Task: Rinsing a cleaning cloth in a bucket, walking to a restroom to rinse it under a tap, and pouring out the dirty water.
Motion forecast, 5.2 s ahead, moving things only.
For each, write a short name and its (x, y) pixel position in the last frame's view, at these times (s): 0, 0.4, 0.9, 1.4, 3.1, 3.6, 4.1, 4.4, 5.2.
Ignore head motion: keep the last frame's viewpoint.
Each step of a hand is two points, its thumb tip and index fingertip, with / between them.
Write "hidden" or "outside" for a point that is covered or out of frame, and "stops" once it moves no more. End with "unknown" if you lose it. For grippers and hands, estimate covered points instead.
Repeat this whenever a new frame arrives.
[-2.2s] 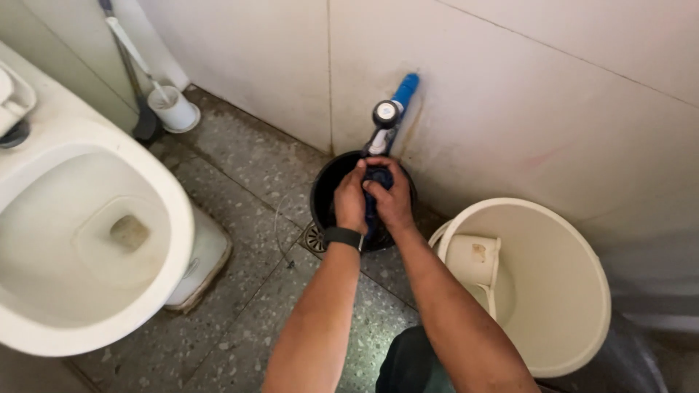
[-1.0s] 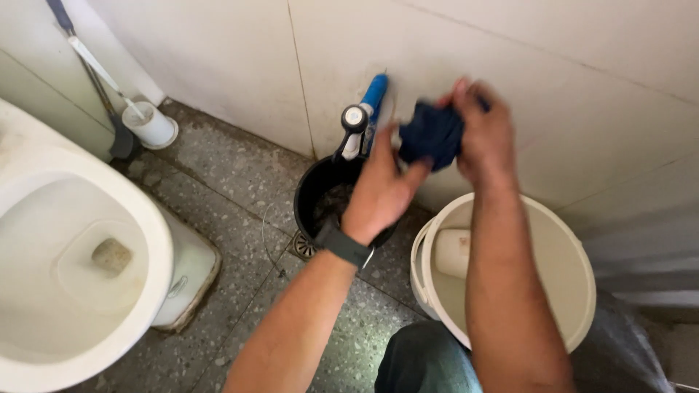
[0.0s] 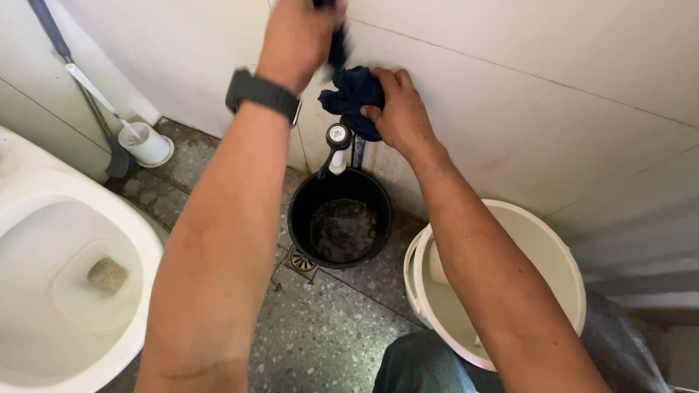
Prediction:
dark blue cloth: (354, 96) (372, 99) (370, 101) (366, 100) (366, 100) hidden hidden hidden hidden
black plastic bucket: (340, 217) (340, 217) (340, 217) (340, 217) outside outside outside outside outside
left hand: (339, 8)/(335, 7) (351, 93)/(356, 84) (360, 83)/(352, 74) (289, 226)/(267, 234) unknown
right hand: (366, 107)/(372, 71) (385, 96)/(389, 69) (380, 95)/(387, 71) (382, 181)/(389, 178) outside outside unknown

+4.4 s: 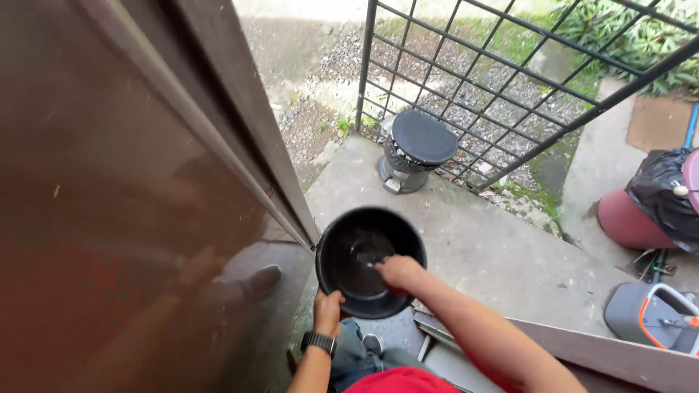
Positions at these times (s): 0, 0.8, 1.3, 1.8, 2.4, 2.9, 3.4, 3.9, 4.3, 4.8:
black plastic bucket: (370, 262) (353, 139) (313, 87) (300, 75) (302, 133) (284, 155) (273, 158) (272, 148) (272, 142) (268, 141)
left hand: (339, 299)/(339, 286) (342, 175)/(332, 173) (305, 128)/(299, 129) (291, 117)/(284, 127) (330, 166)/(333, 167) (333, 164)/(335, 171) (323, 160)/(326, 167) (317, 161)/(320, 165) stops
right hand: (379, 275)/(380, 275) (399, 162)/(394, 156) (358, 97)/(357, 95) (334, 83)/(335, 83) (320, 137)/(317, 135) (296, 161)/(293, 157) (280, 165)/(279, 159) (276, 165)/(272, 155) (278, 166)/(268, 160) (276, 165)/(265, 162)

